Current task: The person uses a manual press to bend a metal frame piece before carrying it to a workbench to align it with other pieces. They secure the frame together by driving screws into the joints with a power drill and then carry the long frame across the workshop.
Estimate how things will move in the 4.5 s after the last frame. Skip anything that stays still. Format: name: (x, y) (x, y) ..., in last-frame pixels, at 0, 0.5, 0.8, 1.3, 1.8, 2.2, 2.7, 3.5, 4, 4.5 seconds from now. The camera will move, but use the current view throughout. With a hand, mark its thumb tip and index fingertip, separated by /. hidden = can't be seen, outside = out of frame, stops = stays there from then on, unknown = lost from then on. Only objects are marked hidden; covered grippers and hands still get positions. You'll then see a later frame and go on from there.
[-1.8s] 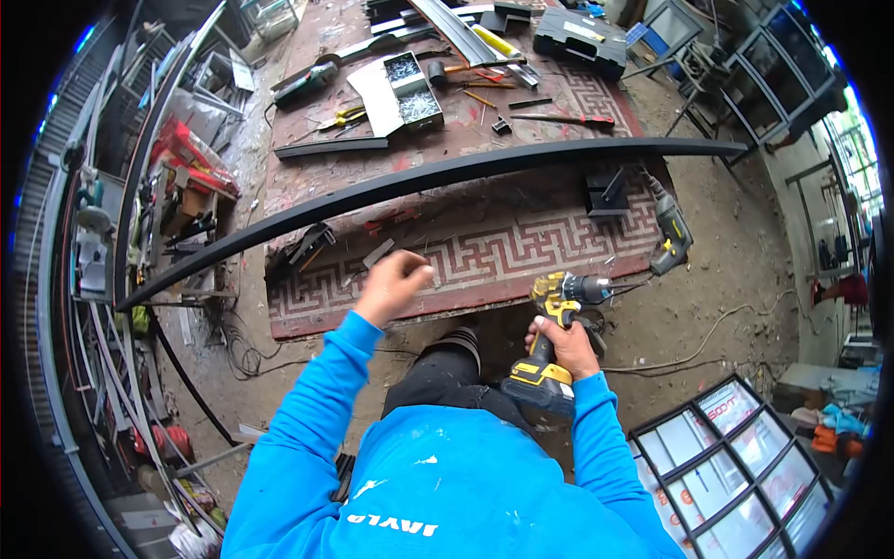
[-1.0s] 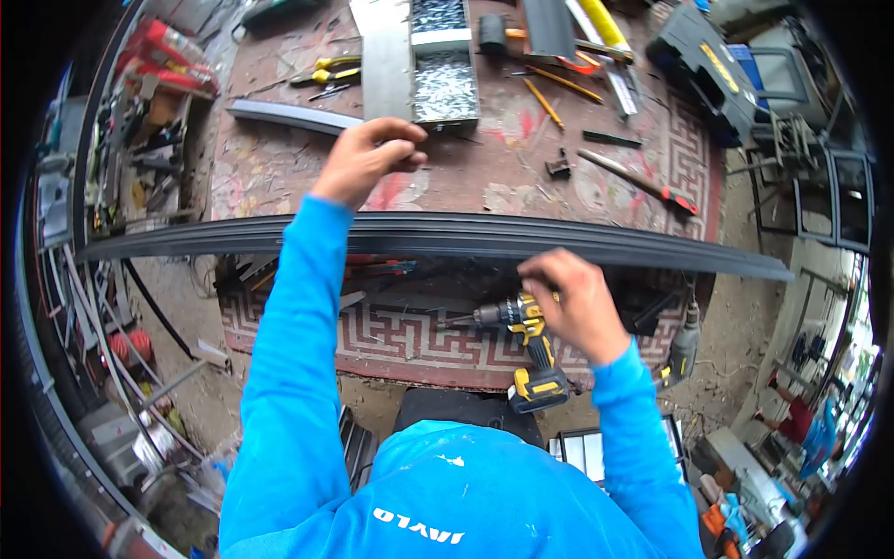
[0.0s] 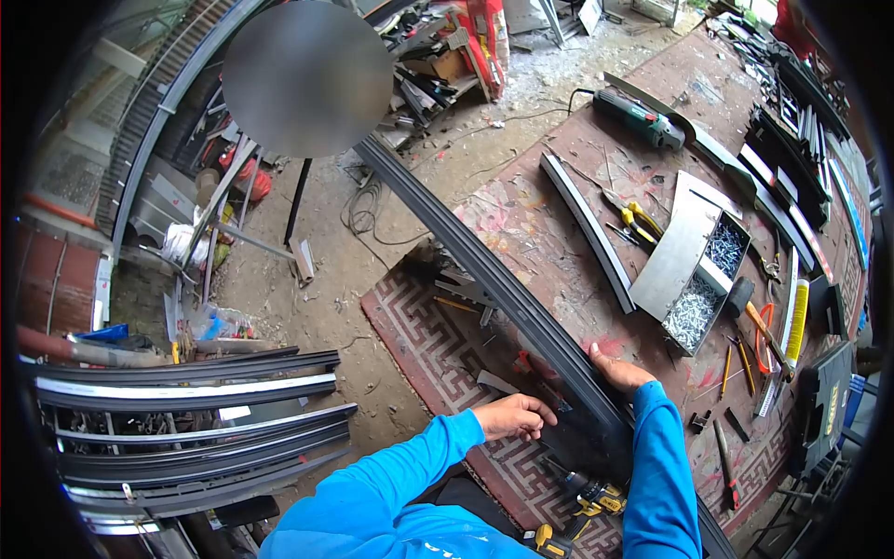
yellow and black cordless drill: (587, 507) (587, 507) (587, 507) (587, 507) (587, 507) (587, 507) (588, 486) hidden hidden hidden
left hand: (540, 425)/(553, 425) (531, 441)/(540, 445) (538, 448)/(549, 448) (522, 471)/(529, 467) outside outside (584, 513)/(557, 489) unknown
right hand: (589, 345)/(587, 365) (614, 336)/(603, 368) (608, 371)/(615, 373) (633, 366)/(644, 363) outside outside outside unknown

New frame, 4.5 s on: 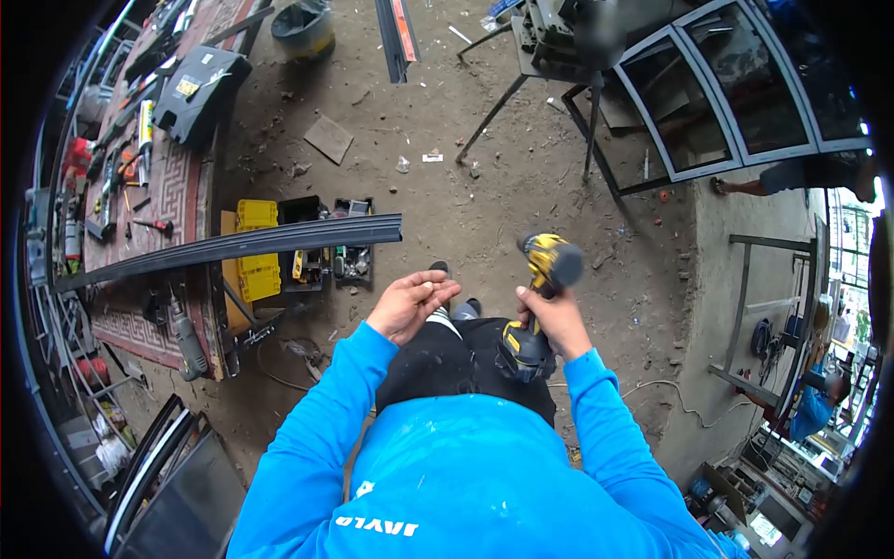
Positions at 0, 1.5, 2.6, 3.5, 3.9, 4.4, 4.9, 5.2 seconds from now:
yellow and black cordless drill: (545, 286) (497, 351) stops
long black metal profile with orange tape: (395, 35) outside (426, 156) (396, 157) (394, 164) (405, 167) (406, 156) (397, 158)
black grooved metal frame: (210, 250) (210, 250) (210, 250) (210, 250) (275, 255) (254, 264) (225, 251) (220, 246)
left hand: (433, 281)/(444, 277) (415, 30)/(384, 51) (420, 194)/(411, 193) (353, 265)/(360, 267) (367, 238)/(388, 234) (383, 234)/(395, 233) (360, 215)/(391, 217) (364, 213)/(392, 207)
right hand: (522, 294)/(525, 294) (506, 186)/(497, 182) (434, 213)/(432, 212) (417, 184)/(410, 192) (418, 192)/(415, 199) (414, 186)/(411, 193) (407, 168)/(402, 175) (422, 170)/(421, 173)

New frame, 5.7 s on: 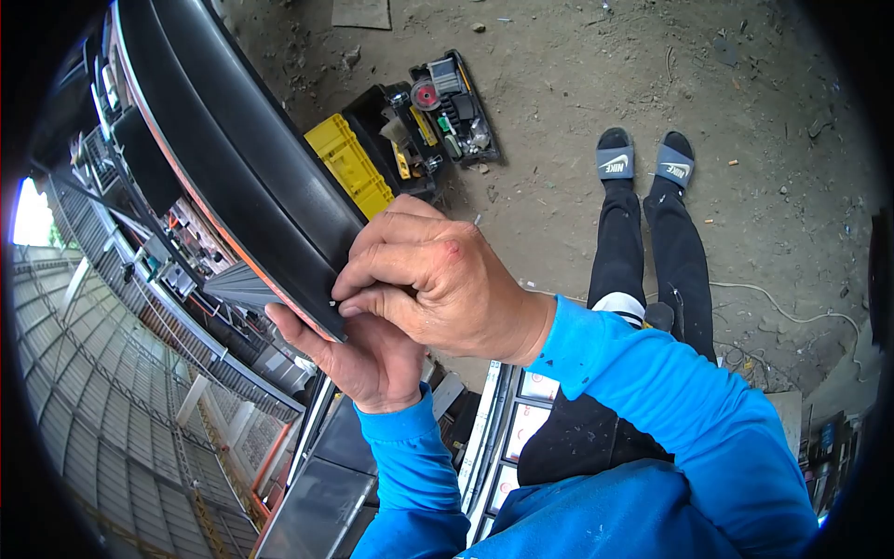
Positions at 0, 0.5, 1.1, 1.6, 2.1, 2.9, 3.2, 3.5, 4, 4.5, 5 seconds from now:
yellow and black cordless drill: (659, 319) (659, 319) (659, 319) (659, 319) (666, 359) (688, 392) outside outside hidden outside outside
long black metal profile with orange tape: (230, 147) (232, 168) (244, 165) (242, 158) (213, 140) (163, 29) hidden hidden hidden hidden hidden
black grooved metal frame: (240, 286) (238, 294) (239, 294) (233, 301) (232, 317) (166, 354) (160, 385) (155, 389) (172, 387) (179, 376) (197, 325)
left hand: (272, 315)/(306, 258) (271, 319)/(305, 253) (268, 318)/(304, 252) (274, 310)/(309, 247) (267, 311)/(348, 254) (281, 296)/(342, 251) (283, 301)/(352, 270) (279, 299)/(352, 273) (299, 272)/(365, 248) (312, 269)/(376, 257) (407, 239)/(414, 210)
right hand: (356, 305)/(349, 291) (350, 306)/(350, 290) (370, 303)/(348, 290) (349, 303)/(356, 298) (650, 354)/(687, 327) (623, 403)/(630, 352) (659, 420)/(675, 315) (640, 413)/(664, 331) outside/(701, 531) (644, 285)/(686, 282) (476, 78)/(526, 35)

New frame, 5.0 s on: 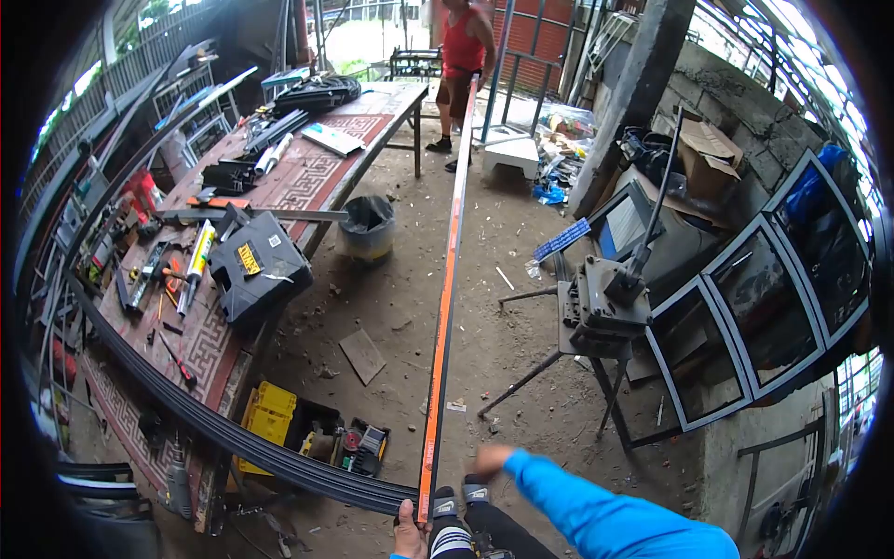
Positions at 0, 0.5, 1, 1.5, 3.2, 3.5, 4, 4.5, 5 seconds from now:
long black metal profile with orange tape: (448, 286) (448, 276) (448, 274) (448, 270) (460, 251) (458, 267) stops
left hand: (417, 508)/(405, 501) (401, 501)/(426, 504) (402, 501)/(423, 506) (417, 506)/(413, 509) (404, 506)/(419, 509) (410, 509)/(420, 507) (406, 511)/(420, 512) stops
right hand: (467, 472)/(481, 465) (427, 319)/(432, 325) stops

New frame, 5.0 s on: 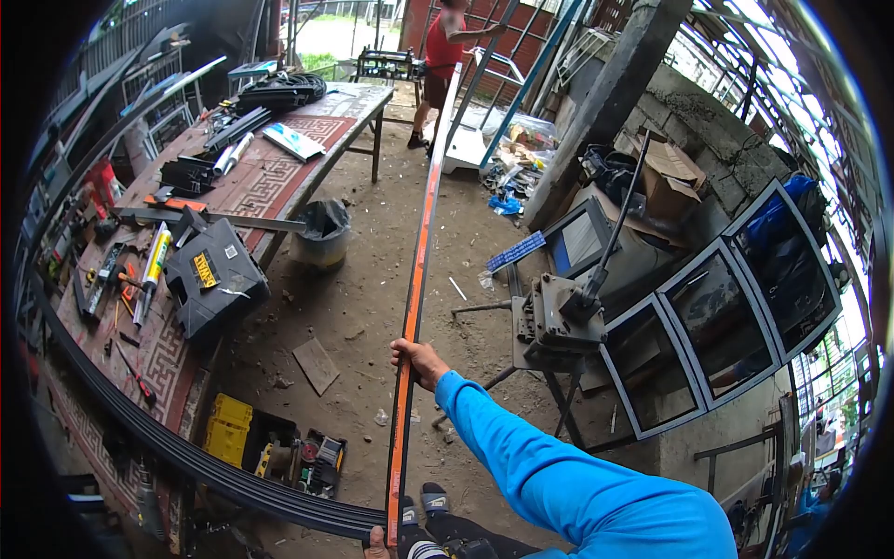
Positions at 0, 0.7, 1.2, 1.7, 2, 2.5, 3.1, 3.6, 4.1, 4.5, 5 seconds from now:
yellow and black cordless drill: (469, 549) (469, 549) (469, 549) (469, 549) (469, 549) (469, 549) (469, 549) (469, 549) outside outside outside
long black metal profile with orange tape: (415, 293) (419, 287) (421, 283) (422, 288) (422, 288) (422, 292) (426, 302) (426, 303) (403, 423) (386, 452) (379, 463)
black grooved metal frame: (170, 444) (177, 451) (181, 455) (178, 454) (177, 453) (177, 451) (184, 460) (187, 462) (234, 481) (274, 497) (344, 505)

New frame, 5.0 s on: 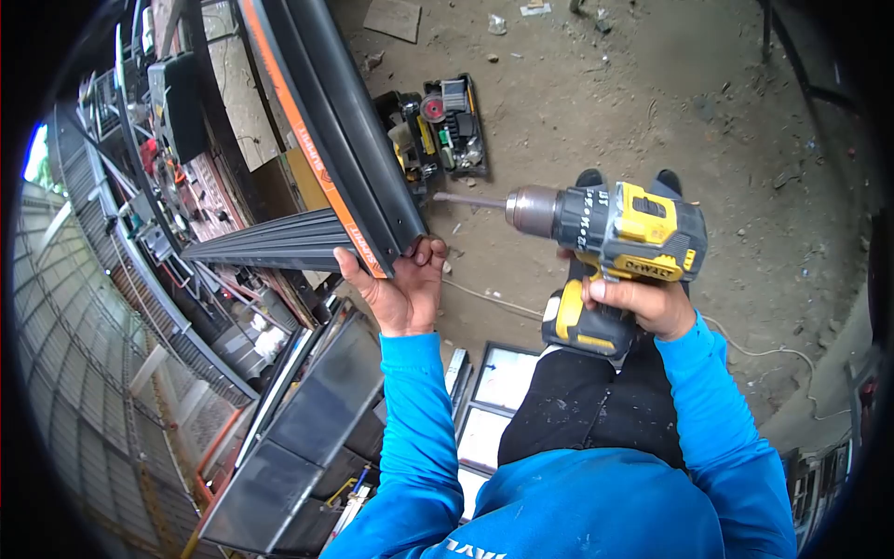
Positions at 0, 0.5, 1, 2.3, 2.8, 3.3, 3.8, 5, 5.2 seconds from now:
yellow and black cordless drill: (622, 254) (572, 284) (564, 254) (566, 290) (559, 285) (568, 260) (570, 266) (518, 257) (626, 234)
long black metal profile with orange tape: (328, 119) (338, 134) (343, 141) (344, 143) (324, 136) (328, 153) (329, 153) (320, 109) (321, 111)
left hand: (332, 257)/(387, 224) (327, 262)/(361, 219) (336, 257)/(382, 215) (329, 262)/(372, 215) (291, 258)/(320, 222) (306, 235)/(317, 212) (306, 237)/(318, 214) (283, 248)/(327, 215) (407, 274)/(420, 265)
right hand: (597, 287)/(581, 255) (534, 323)/(522, 297) (548, 284)/(520, 267) (549, 316)/(523, 279) (553, 299)/(527, 243) (544, 294)/(516, 247) (549, 280)/(518, 240) (546, 286)/(521, 249) (621, 264)/(612, 225)

